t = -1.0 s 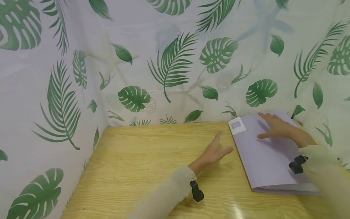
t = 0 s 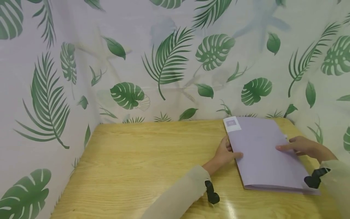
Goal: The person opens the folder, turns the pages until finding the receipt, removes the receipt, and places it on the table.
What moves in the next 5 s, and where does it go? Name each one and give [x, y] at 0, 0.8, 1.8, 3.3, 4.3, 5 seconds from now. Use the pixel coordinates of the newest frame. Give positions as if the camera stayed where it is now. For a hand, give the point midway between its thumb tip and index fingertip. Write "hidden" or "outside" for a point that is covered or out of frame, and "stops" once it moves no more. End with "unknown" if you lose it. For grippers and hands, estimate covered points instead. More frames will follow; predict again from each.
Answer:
purple folder: [266, 153] [257, 150] [201, 138] [183, 146] stops
left hand: [236, 141] [227, 140] [178, 131] [165, 138] [189, 156] [191, 161]
right hand: [281, 142] [270, 136] [223, 124] [207, 133] [209, 138] [209, 144]

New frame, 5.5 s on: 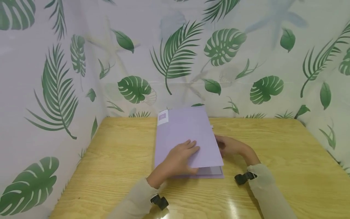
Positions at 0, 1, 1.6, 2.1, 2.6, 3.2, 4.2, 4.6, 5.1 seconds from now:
purple folder: [187, 142] [170, 143] [161, 143] [159, 144] [159, 145] [164, 146] stops
left hand: [202, 154] [171, 120] [127, 118] [109, 129] [112, 143] [119, 148] [133, 135] [160, 131] [190, 153]

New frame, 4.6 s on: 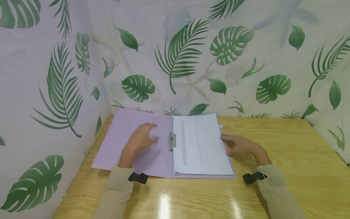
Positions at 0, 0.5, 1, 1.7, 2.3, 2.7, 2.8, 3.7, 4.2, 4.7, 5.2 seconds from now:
white sheet with printed table: [200, 145] [200, 145] [198, 143] [198, 141] [199, 140] [200, 140] [200, 140] [195, 140] [192, 138] [189, 138] [186, 136]
left hand: [164, 131] [194, 153] [194, 158] [194, 158] unknown
right hand: [224, 142] [223, 136] [219, 123] [219, 121] [219, 121] [220, 125] [220, 126] [207, 132] [199, 133] [196, 134] [192, 133]

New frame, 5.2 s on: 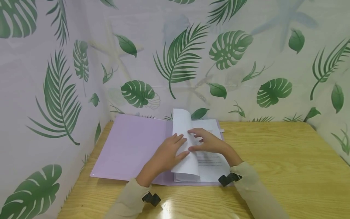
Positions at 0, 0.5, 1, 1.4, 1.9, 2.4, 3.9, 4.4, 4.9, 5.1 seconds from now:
white sheet with printed table: [184, 145] [178, 143] [174, 143] [176, 144] [176, 144] [166, 143] [156, 151] [154, 149] stops
white sheet with text paragraphs: [208, 158] [208, 158] [208, 158] [208, 158] [208, 158] [208, 158] [202, 154] [202, 152] stops
left hand: [191, 142] [188, 145] [189, 148] [193, 150] [195, 150] [184, 147] [171, 153] [171, 150] stops
right hand: [193, 138] [191, 137] [205, 127] [213, 124] [215, 124] [216, 124] [218, 130] stops

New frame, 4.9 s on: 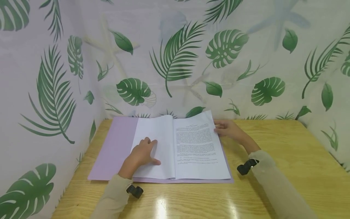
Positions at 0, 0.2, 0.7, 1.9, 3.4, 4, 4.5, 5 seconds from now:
white sheet with text paragraphs: [199, 147] [199, 147] [196, 147] [180, 147] [171, 143] [167, 144] [166, 144] [162, 143]
left hand: [165, 148] [164, 149] [167, 150] [166, 149] [181, 147] [175, 147] stops
right hand: [215, 124] [215, 125] [210, 131] [191, 139] [185, 140] [190, 135] [206, 124] [214, 123]

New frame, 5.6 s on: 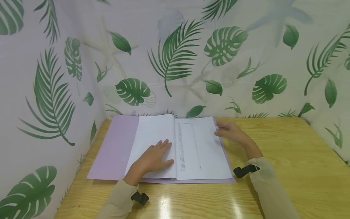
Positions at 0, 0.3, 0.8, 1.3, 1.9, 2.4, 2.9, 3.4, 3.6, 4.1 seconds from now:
white sheet with printed table: [200, 148] [200, 148] [200, 148] [200, 148] [200, 148] [194, 150] [191, 150] [192, 153] [192, 153] [190, 150]

